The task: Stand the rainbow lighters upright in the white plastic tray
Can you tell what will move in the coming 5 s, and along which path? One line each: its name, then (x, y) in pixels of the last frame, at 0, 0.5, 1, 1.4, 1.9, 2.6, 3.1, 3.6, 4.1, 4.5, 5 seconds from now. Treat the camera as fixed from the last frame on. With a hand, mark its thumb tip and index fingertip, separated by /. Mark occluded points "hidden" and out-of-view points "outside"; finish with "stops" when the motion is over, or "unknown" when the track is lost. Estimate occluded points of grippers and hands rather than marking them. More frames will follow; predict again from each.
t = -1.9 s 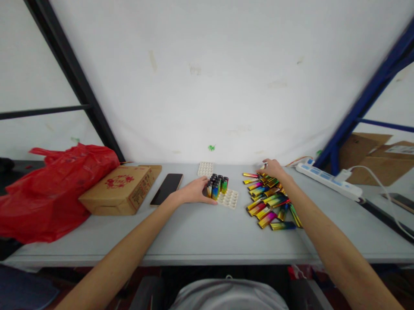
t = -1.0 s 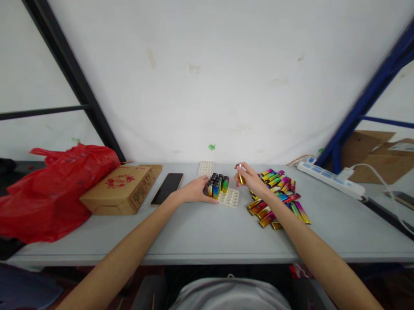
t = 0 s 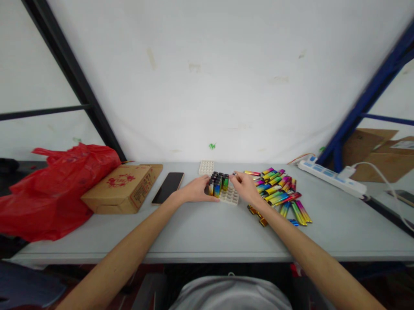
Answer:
silver-gold lighter: (235, 176) (230, 177) (226, 186) stops
red-gold lighter: (252, 173) (252, 173) (252, 173) (252, 173) (252, 173) (251, 172) (246, 165) (242, 172) (239, 179) (238, 179) (234, 177)
right hand: (229, 175)/(238, 184) (228, 174)/(230, 181) (225, 182)/(230, 187) (223, 186)/(228, 188) (241, 172)/(243, 177) (253, 172)/(253, 172) (245, 160)/(248, 168) (240, 162)/(239, 177) (236, 172)/(240, 185) (235, 168)/(239, 184) (233, 170)/(229, 177)

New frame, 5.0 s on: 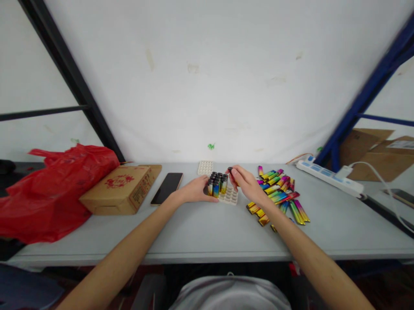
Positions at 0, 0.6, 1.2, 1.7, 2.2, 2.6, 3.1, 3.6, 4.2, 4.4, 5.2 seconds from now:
red-gold lighter: (232, 177) (226, 185) (223, 188) stops
silver-gold lighter: hidden hidden hidden hidden (248, 179) (248, 179) (246, 171) (240, 174) (234, 177) (235, 175) (230, 178)
right hand: (232, 170)/(227, 177) (223, 180)/(230, 183) (221, 188)/(227, 188) (225, 183)/(232, 188) (252, 180)/(248, 178) (249, 178)/(247, 179) (242, 165)/(247, 171) unknown

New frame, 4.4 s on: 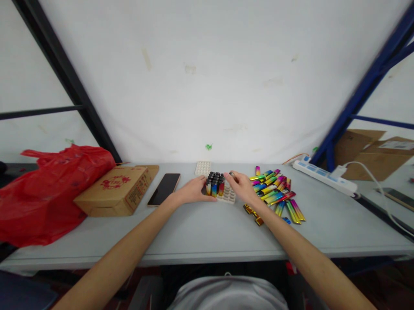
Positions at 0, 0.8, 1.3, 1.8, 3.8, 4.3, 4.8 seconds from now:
silver-gold lighter: (232, 176) (227, 178) (221, 189) stops
purple-gold lighter: (257, 171) hidden hidden hidden (246, 168) (240, 172) (238, 177)
right hand: (225, 174)/(234, 184) (226, 174)/(227, 181) (218, 187)/(222, 188) (217, 191)/(227, 193) (248, 173)/(245, 167) (233, 171)/(234, 173) (234, 167)/(239, 181)

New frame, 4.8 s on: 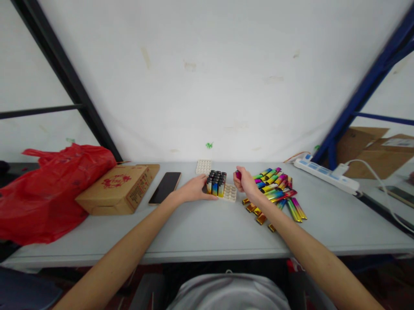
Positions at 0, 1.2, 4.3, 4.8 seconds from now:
purple-gold lighter: (239, 176) (230, 175) (229, 180) (229, 180)
right hand: (235, 166)/(240, 180) (230, 174)/(230, 175) (244, 163)/(242, 165) (234, 168)/(244, 180)

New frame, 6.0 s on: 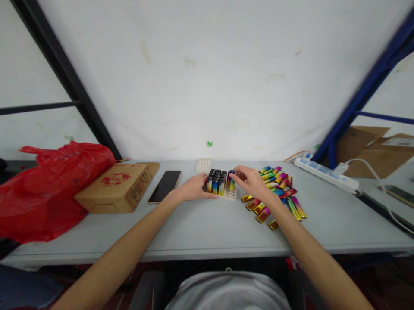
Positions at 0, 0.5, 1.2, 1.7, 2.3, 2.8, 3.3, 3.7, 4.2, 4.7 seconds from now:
blue-gold lighter: (274, 224) (274, 224) (274, 224) (274, 224) (275, 218) (266, 171) (240, 171) (239, 179) (240, 178) (237, 175)
right hand: (230, 175)/(233, 178) (231, 178)/(231, 176) (229, 181)/(236, 185) (252, 187)/(252, 188) (284, 222)/(274, 217) (262, 174)/(261, 174) (237, 162)/(236, 171) (235, 167)/(240, 183) (237, 167)/(240, 182) (236, 175)/(234, 177)

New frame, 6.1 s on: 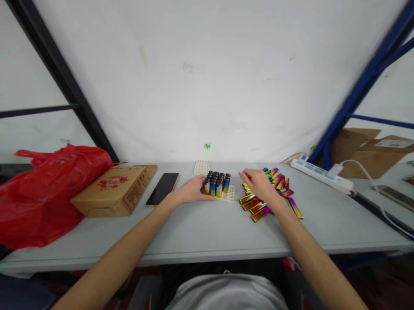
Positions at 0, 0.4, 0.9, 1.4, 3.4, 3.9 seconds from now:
green-gold lighter: hidden (267, 178) (260, 170) (245, 184) (228, 189) (226, 188)
right hand: (241, 174)/(242, 181) (267, 182)/(261, 179) (258, 169)/(258, 170) (241, 172)/(240, 185) (226, 185)/(236, 193) (223, 193)/(231, 195)

